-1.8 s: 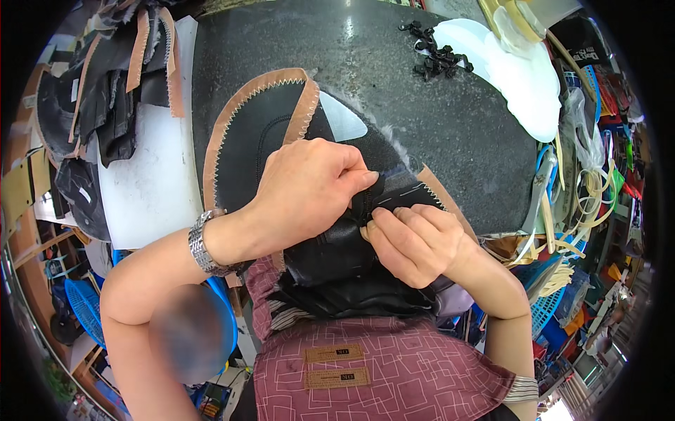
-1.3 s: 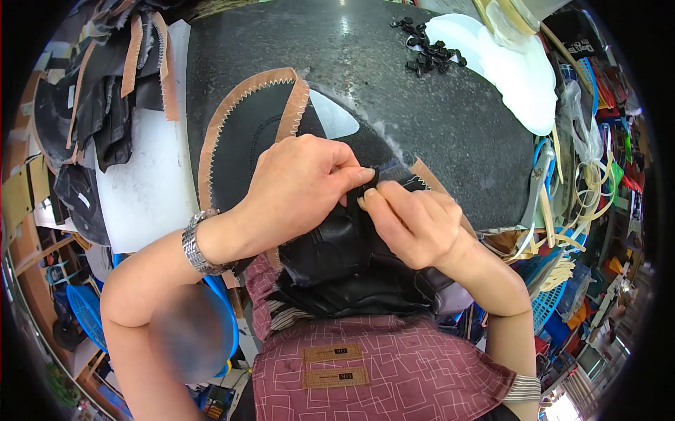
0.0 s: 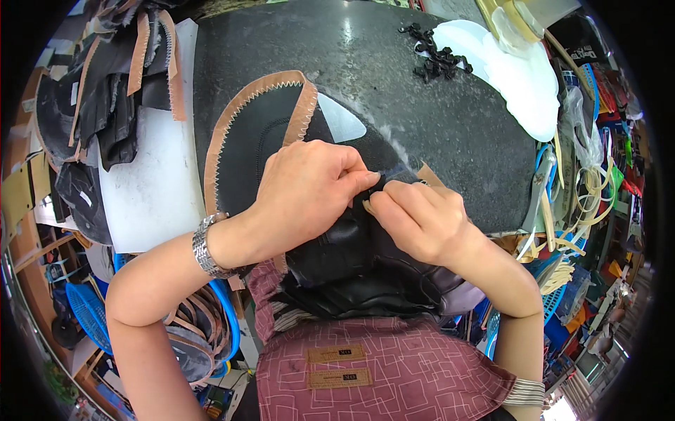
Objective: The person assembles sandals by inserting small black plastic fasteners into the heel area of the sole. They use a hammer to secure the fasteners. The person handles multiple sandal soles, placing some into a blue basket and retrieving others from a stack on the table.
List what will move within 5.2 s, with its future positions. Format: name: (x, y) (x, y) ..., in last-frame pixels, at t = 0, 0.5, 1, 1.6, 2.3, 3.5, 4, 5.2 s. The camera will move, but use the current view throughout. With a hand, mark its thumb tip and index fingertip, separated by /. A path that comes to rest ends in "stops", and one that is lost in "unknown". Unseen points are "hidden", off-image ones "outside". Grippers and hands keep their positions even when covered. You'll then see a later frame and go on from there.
right hand: (387, 212)/(379, 196) (391, 209)/(381, 197) (392, 202)/(382, 190) (384, 222)/(375, 211) (385, 215)/(377, 205) (380, 224)/(376, 219) (382, 223)/(376, 214) (383, 200)/(378, 190)

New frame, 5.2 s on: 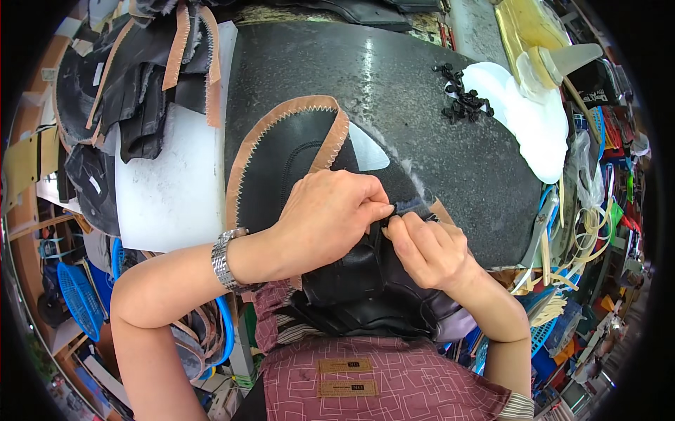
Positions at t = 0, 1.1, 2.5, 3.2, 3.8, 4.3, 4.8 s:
black leather boot upper with tan trim and zipper: (340, 221) (342, 224) (354, 216) (341, 199) (332, 202) stops
left hand: (385, 208)/(376, 208) (374, 223)/(370, 209) (348, 267)/(351, 267) (363, 181)/(359, 165) (375, 190)/(360, 185) (375, 194)/(361, 193) (371, 198)/(359, 195)
right hand: (400, 229)/(397, 220) (387, 281)/(386, 273) (383, 221)/(387, 217) (382, 235)/(383, 222) (391, 225)/(392, 213) (391, 222)/(389, 209) (386, 233)/(384, 221)

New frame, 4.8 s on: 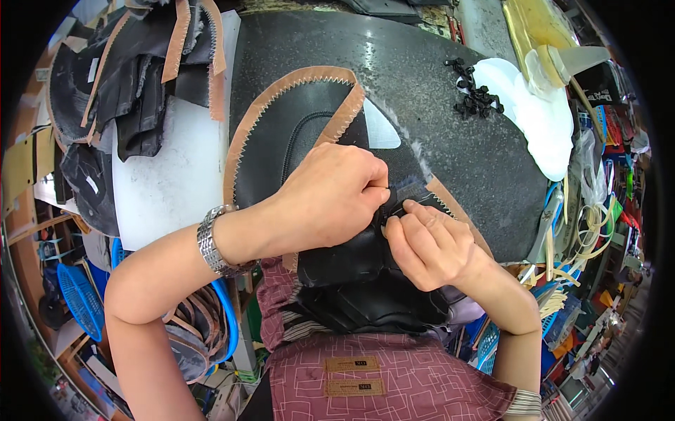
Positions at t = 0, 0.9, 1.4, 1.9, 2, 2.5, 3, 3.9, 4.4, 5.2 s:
black leather boot upper with tan trim and zipper: (341, 198) (336, 198) (336, 199) (336, 199) (336, 200) (341, 196) (351, 202) outside stops
black leather boot vamp with tan trim: (127, 76) (127, 76) (127, 76) (127, 76) (127, 76) (127, 76) (127, 76) (105, 70) (320, 186) (348, 180)
left hand: (383, 195)/(370, 192) (382, 195)/(362, 191) (380, 194)/(367, 188) (382, 192)/(363, 189) (381, 191)/(362, 189) (384, 204)/(372, 195) (284, 192)/(230, 129) (127, 89)/(125, 70) (415, 265)/(388, 200) (365, 198)/(356, 207)
right hand: (397, 230)/(396, 218) (398, 221)/(400, 209) (395, 220)/(397, 208) (394, 231)/(396, 222) (395, 229)/(396, 221) (428, 269)/(445, 251) (471, 267)/(487, 265) (226, 2)/(238, 12) (408, 194)/(400, 203) (428, 224)/(431, 207)

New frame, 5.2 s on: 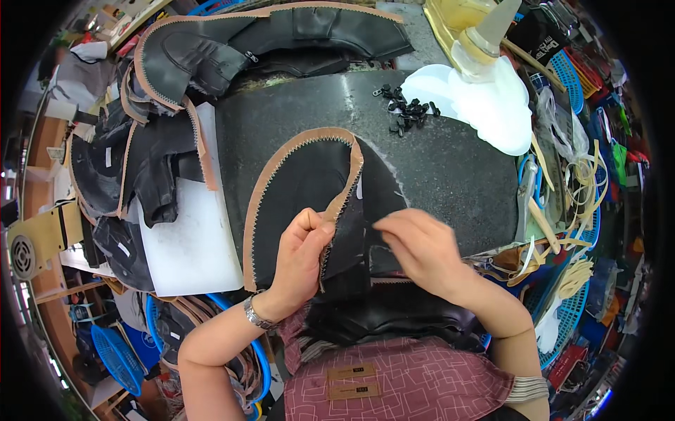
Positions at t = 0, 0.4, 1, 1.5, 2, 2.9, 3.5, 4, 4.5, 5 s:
black leather boot vamp with tan trim: (311, 216) (302, 218) (311, 220) (308, 214) (305, 215) (307, 213) (301, 212) (298, 211) (307, 209) (307, 206)
black leather boot shaft with zipper: (392, 314) (392, 314) (392, 314) (392, 314) (392, 314) (384, 320) (396, 244) (411, 261) (405, 270) (403, 267)
small black zipper slider: hidden hidden (413, 124) (378, 235) (375, 236) hidden hidden (362, 245) stops
left hand: (329, 226)/(324, 235) (367, 263)/(394, 237) (362, 254)/(359, 243) (364, 245)/(365, 235) (365, 241)/(365, 237) (376, 240)/(375, 235) (366, 258)/(367, 252) (356, 245)/(356, 242) (352, 231)/(352, 232) (354, 237)/(349, 236)
right hand: (391, 234)/(385, 219) (359, 242)/(362, 228) (416, 131)/(427, 120) (384, 236)/(385, 224) (366, 257)/(366, 213) (386, 322)/(383, 295) (394, 227)/(399, 211) (383, 248)/(386, 237) (377, 266)/(382, 254) (375, 254)/(384, 246)

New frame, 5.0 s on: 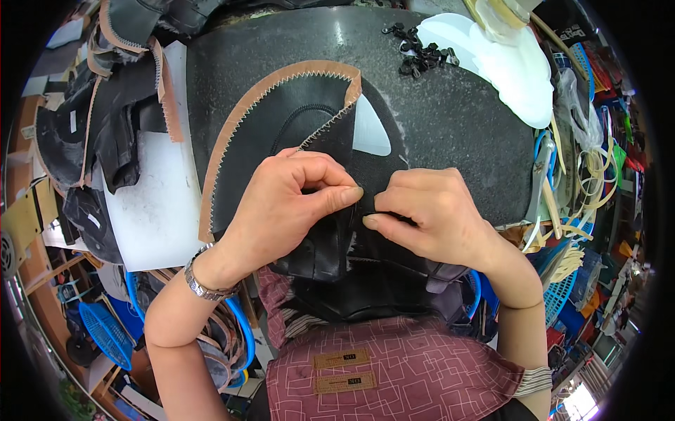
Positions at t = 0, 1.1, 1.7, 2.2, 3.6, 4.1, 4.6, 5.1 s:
black leather boot vamp with tan trim: (293, 158) (294, 157) (294, 156) (294, 157) (293, 154) (292, 154) (288, 144) (300, 156)
black leather boot shaft with zipper: (411, 240) (413, 242) (409, 237) (412, 215) (414, 211) (415, 212) (416, 213) (428, 237)
left hand: (353, 199)/(346, 197) (348, 201)/(345, 194) (353, 194)/(349, 194) (357, 192)/(348, 194) (358, 186)/(349, 186) (356, 190)/(346, 188) (353, 171)/(346, 164) (236, 151)/(226, 126)
right hand: (377, 221)/(388, 213) (374, 220)/(381, 207) (374, 218)/(375, 198) (375, 237)/(367, 230) (375, 213)/(368, 204) (375, 225)/(369, 218) (425, 226)/(445, 188) (432, 212)/(453, 194)

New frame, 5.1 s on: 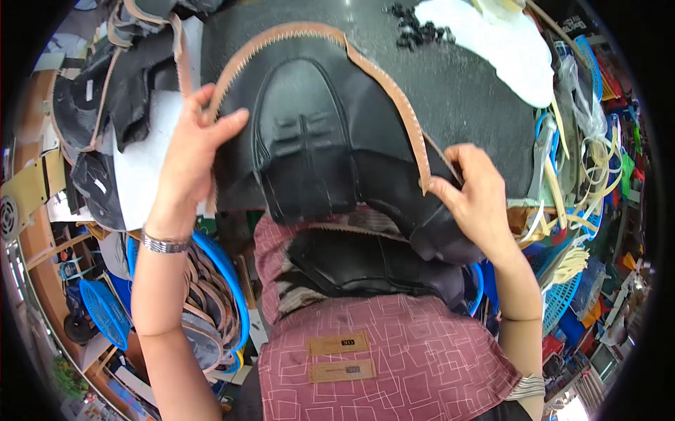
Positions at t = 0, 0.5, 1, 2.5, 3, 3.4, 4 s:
black leather boot vamp with tan trim: (304, 126) outside outside stops
black leather boot shaft with zipper: (427, 205) outside outside stops
black leather boot vamp with tan trim: (116, 89) (116, 89) (116, 89) (318, 135) (295, 138) (292, 138) (294, 132)

